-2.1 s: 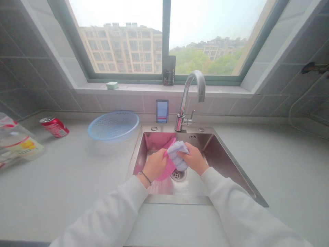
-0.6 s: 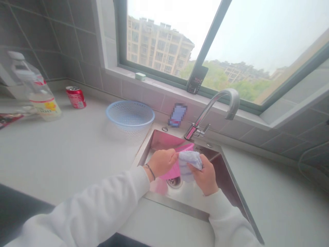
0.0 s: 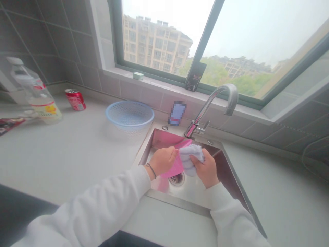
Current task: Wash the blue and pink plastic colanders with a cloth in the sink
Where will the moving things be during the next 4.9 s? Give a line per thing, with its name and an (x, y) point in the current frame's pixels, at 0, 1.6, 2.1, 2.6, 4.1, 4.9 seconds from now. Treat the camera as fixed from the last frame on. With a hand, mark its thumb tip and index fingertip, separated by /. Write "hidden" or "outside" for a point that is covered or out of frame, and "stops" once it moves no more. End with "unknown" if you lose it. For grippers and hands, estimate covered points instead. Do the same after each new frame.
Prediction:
pink plastic colander: (176, 163) (176, 167) (178, 168) (181, 165) (185, 165) (181, 167)
white and lavender striped cloth: (190, 158) (192, 160) (194, 162) (202, 157) (209, 154) (200, 158)
left hand: (176, 149)/(173, 157) (178, 154)/(173, 160) (179, 156)/(173, 161) (178, 156)/(174, 161) (182, 157)/(178, 160) (181, 157)/(175, 162)
right hand: (190, 155)/(194, 157) (194, 155)/(196, 157) (196, 157)/(198, 158) (196, 157)/(197, 156) (209, 151)/(207, 149) (202, 153)/(200, 150)

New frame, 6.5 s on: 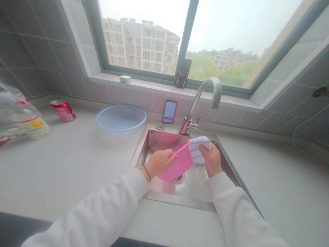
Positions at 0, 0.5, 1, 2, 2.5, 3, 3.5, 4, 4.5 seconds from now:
white and lavender striped cloth: (198, 149) (197, 151) (196, 153) (197, 151) (195, 152) (189, 158) stops
right hand: (199, 144)/(199, 144) (198, 146)/(197, 144) (196, 148)/(195, 144) (198, 145)/(197, 144) (197, 147)/(196, 144) (191, 153)/(191, 149) stops

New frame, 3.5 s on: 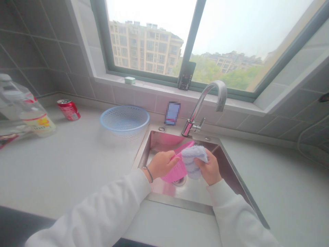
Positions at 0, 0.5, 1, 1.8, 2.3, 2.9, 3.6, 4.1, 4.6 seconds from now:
pink plastic colander: (177, 167) (179, 166) (178, 166) (183, 162) (184, 160) (181, 163) (183, 162) stops
white and lavender striped cloth: (193, 161) (195, 159) (193, 160) (204, 151) (203, 152) (202, 153) (206, 153) (210, 151) (211, 151)
left hand: (179, 156)/(172, 163) (178, 157)/(172, 163) (179, 157)/(171, 163) (179, 158)/(172, 164) (177, 156)/(178, 158) (178, 157)/(171, 162) stops
right hand: (196, 155)/(195, 150) (197, 153)/(197, 150) (196, 154)/(195, 151) (206, 145)/(203, 146) unknown

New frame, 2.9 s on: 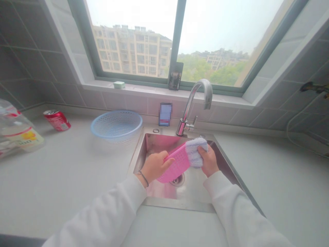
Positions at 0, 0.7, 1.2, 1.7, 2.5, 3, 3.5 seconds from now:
white and lavender striped cloth: (196, 152) (200, 150) (204, 149) (205, 149) (206, 149) (206, 149) (198, 150)
left hand: (172, 158)/(166, 163) (173, 159)/(165, 165) (174, 163)/(164, 166) (173, 160)/(165, 164) (174, 161)/(165, 167) (173, 161)/(163, 167) (177, 166)/(167, 169)
right hand: (198, 147)/(197, 144) (202, 143)/(200, 143) (205, 142)/(204, 142) unknown

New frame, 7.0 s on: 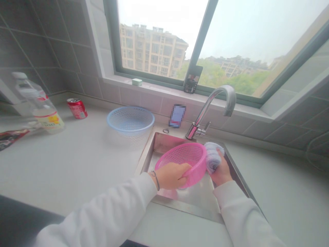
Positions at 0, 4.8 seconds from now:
left hand: (185, 176)/(188, 173) (184, 162)/(177, 167)
right hand: (216, 148)/(217, 147) (210, 150)/(208, 150)

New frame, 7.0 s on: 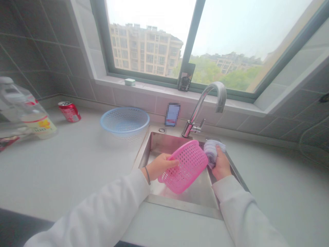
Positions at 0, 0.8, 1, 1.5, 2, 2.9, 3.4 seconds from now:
pink plastic colander: (184, 167) (175, 157) (175, 158) (177, 157) (176, 155) (176, 155) (175, 157)
white and lavender striped cloth: (212, 152) (204, 150) (201, 155) (204, 152) (203, 152) (199, 154) (199, 153)
left hand: (182, 163)/(178, 169) (173, 149)/(173, 154) (175, 150)/(175, 154) (173, 150)/(173, 154) (172, 148)/(174, 151) stops
right hand: (216, 145)/(213, 145) (202, 153)/(206, 143) (197, 158)/(201, 147) (204, 149)/(204, 145) (202, 148)/(203, 145) (199, 151)/(198, 146) (198, 149)/(199, 147)

